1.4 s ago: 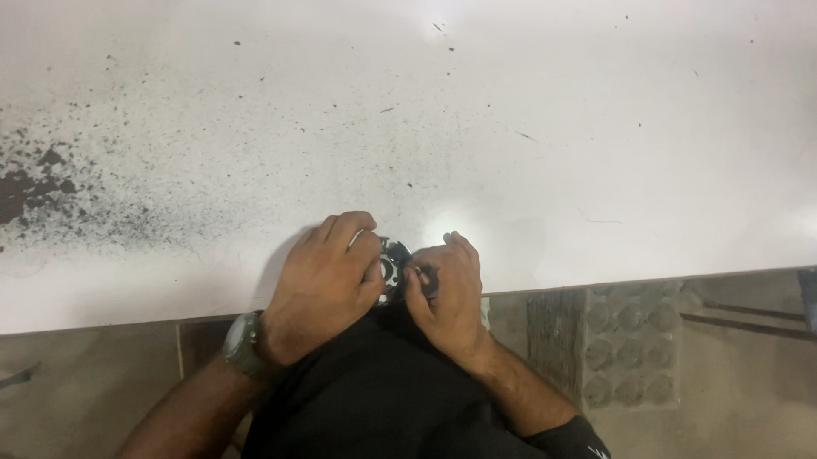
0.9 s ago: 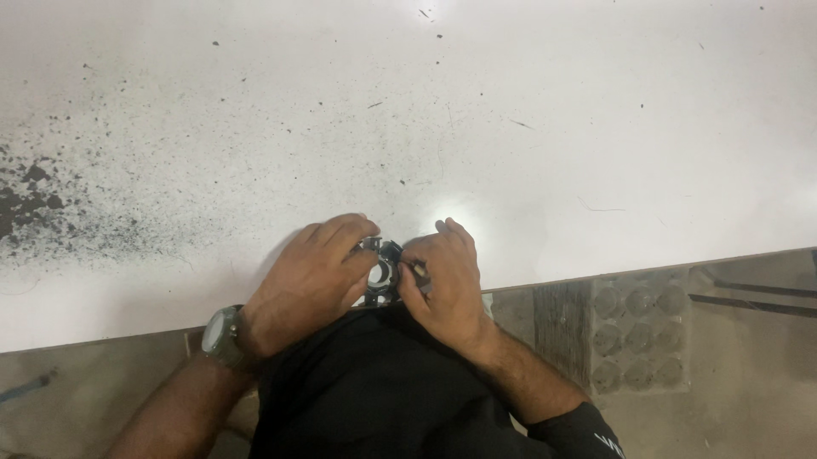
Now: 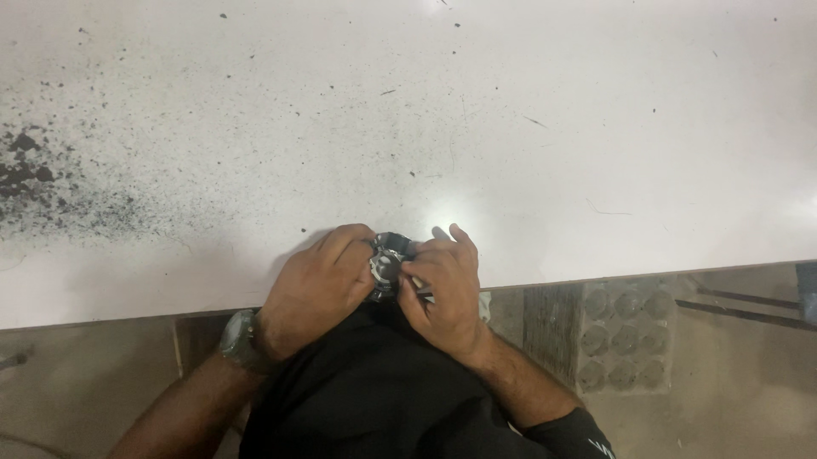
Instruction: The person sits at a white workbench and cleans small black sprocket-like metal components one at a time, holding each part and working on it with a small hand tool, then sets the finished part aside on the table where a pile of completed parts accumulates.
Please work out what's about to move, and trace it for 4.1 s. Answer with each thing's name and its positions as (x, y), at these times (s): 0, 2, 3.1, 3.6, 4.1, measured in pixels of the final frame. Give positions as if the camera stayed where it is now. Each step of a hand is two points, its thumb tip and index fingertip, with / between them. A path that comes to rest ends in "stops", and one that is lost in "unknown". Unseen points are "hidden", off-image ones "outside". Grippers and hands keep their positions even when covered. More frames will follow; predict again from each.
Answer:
small blade tool with pale grip: (416, 283) (552, 215) (552, 183) (546, 179) (540, 175)
left hand: (372, 268)/(370, 249) (84, 334)/(59, 336) (216, 207)/(163, 154) (142, 337)/(109, 289) (115, 220)/outside
right hand: (402, 275)/(406, 265) (549, 215)/(558, 208) (541, 179)/(554, 175) unknown

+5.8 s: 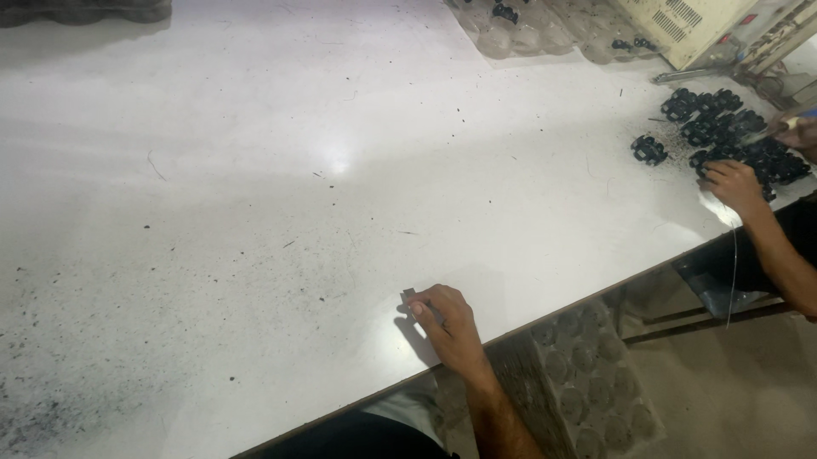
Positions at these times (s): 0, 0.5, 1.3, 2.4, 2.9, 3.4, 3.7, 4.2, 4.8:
small blade tool with pale grip: (412, 300) (411, 298) (413, 296) (414, 291) (414, 292) (411, 292) (409, 291) (342, 329) (342, 325)
black sprocket-like metal part: hidden hidden hidden (127, 343) (214, 342) (254, 344) (280, 357) (323, 376) (321, 372)
right hand: (414, 303)/(409, 304) (408, 307)/(408, 305) (408, 309)/(411, 302) (411, 303)/(414, 296) (411, 304)/(414, 296) (408, 306)/(412, 296) (413, 308)/(410, 300) (347, 359)/(342, 338) (345, 350)/(343, 334)

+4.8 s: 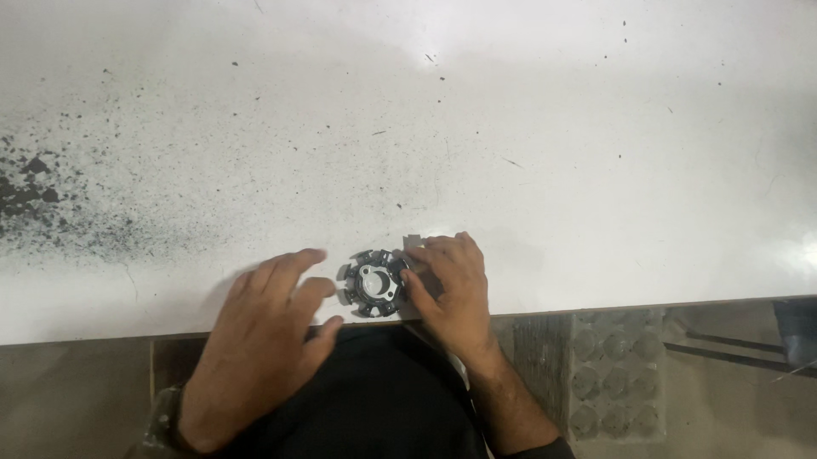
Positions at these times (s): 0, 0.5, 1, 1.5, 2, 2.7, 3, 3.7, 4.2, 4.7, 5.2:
small blade tool with pale grip: (414, 246) (415, 304) (414, 300) (418, 301) (414, 302) (405, 299) (408, 303) (425, 306) (424, 300) (426, 296) (421, 288)
black sprocket-like metal part: (375, 283) (386, 284) (386, 282) (384, 280) (383, 280) (377, 285) (378, 286) (396, 291) (396, 283) (399, 287) (403, 286)
left hand: (342, 323)/(338, 298) (385, 288)/(379, 270) (388, 294)/(384, 281) (385, 286)/(378, 278) (384, 287)/(376, 280) (363, 282)/(354, 281) (361, 277)/(355, 273) (389, 304)/(376, 287) (388, 284)/(377, 268) (388, 280)/(386, 261) (382, 295)/(384, 277)
right hand: (409, 272)/(412, 256) (403, 302)/(411, 287) (403, 294)/(408, 283) (405, 295)/(412, 283) (402, 298)/(406, 286) (399, 296)/(399, 288) (400, 297)/(403, 288) (421, 306)/(429, 301) (414, 294)/(421, 287) (416, 290)/(422, 283) (413, 285)/(417, 276)

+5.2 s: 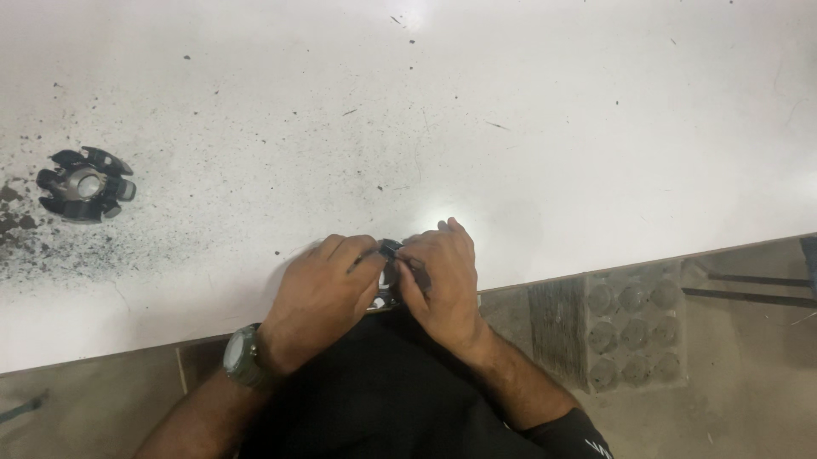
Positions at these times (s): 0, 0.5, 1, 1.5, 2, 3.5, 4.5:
small blade tool with pale grip: (411, 269) (409, 285) (409, 288) (566, 214) (509, 223) (405, 271) (407, 297)
black sprocket-like metal part: (386, 273) (381, 273) (379, 273) (541, 199) outside hidden hidden
black sprocket-like metal part: (86, 185) (86, 185) (86, 185) (86, 185) (86, 185) (360, 274) (363, 284)
left hand: (374, 280)/(373, 261) (372, 277)/(368, 258) (378, 288)/(369, 267) (215, 270)/(206, 261) unknown
right hand: (403, 267)/(405, 257) (399, 282)/(403, 272) (395, 284)/(397, 274) (540, 214)/(550, 206) (505, 227)/(511, 218) (390, 272)/(396, 258) (396, 293)/(399, 283)

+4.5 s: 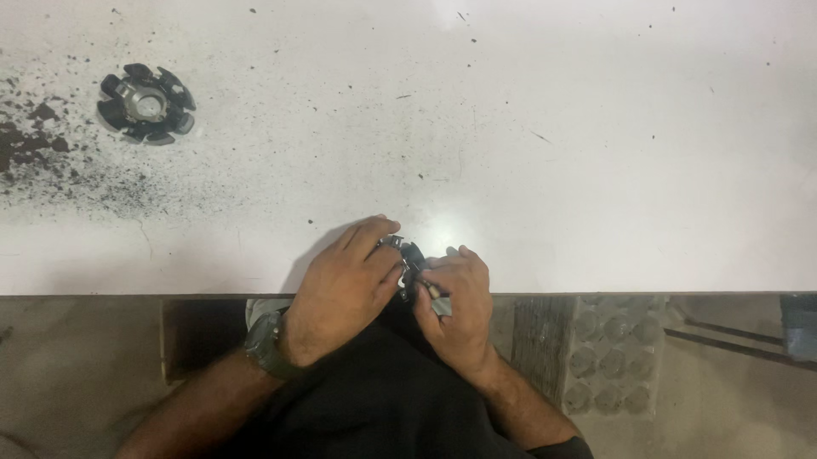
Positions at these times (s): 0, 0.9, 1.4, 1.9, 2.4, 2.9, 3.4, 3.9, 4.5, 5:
small blade tool with pale grip: (431, 289) (429, 285) (435, 288) (433, 287) (431, 287) (437, 280) (411, 287) (424, 273) (418, 286) (416, 287)
black sprocket-like metal part: (400, 268) (399, 265) (398, 264) (399, 262) (398, 266) (397, 270) (424, 279) (414, 268) (400, 267) (397, 266)
left hand: (399, 273)/(394, 258) (403, 270)/(398, 256) (400, 269)/(400, 256) (398, 270)/(393, 258) (395, 266)/(391, 255) (386, 275)/(376, 258) (361, 268)/(355, 242) (367, 274)/(374, 252) (384, 263)/(384, 248) (387, 273)/(380, 255)
right hand: (419, 285)/(427, 275) (420, 279)/(424, 269) (423, 282)/(431, 273) (423, 282)/(427, 273) (420, 277)/(421, 270) (426, 274)/(433, 265) (404, 280)/(408, 282) (412, 270)/(419, 257) (406, 280)/(413, 270) (404, 278)/(408, 270)

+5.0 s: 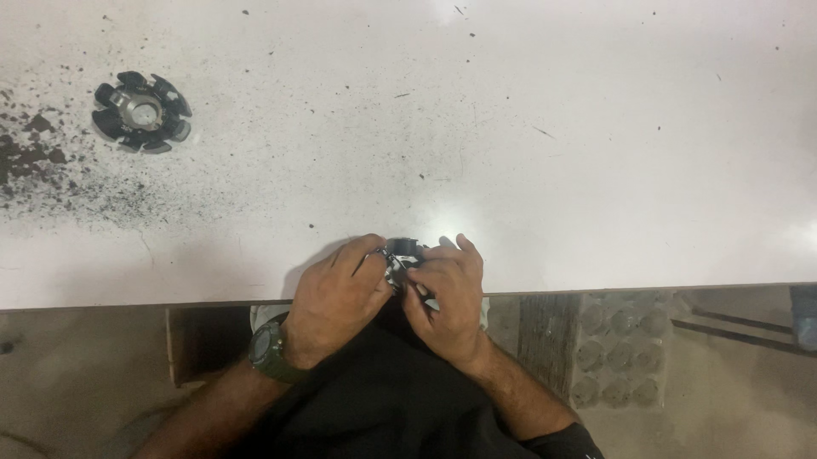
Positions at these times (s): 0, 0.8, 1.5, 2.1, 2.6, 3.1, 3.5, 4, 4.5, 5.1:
small blade tool with pale grip: (419, 288) (637, 239) (548, 230) (518, 239) (426, 264) (422, 277) stops
black sprocket-like metal part: (400, 268) (810, 133) stops
black sprocket-like metal part: (142, 112) (142, 112) (283, 215) (383, 256) (397, 255) stops
left hand: (389, 275)/(382, 257) (111, 229)/(15, 206) (300, 234)/(244, 172) (383, 292)/(381, 208) (396, 272)/(394, 244) (387, 262)/(383, 246) (391, 266)/(387, 254) (388, 256)/(381, 251) stops
right hand: (407, 280)/(411, 272) (626, 239)/(641, 237) (545, 236)/(556, 229) (513, 243)/(522, 234) (418, 259)/(422, 244) (410, 274)/(415, 259) stops

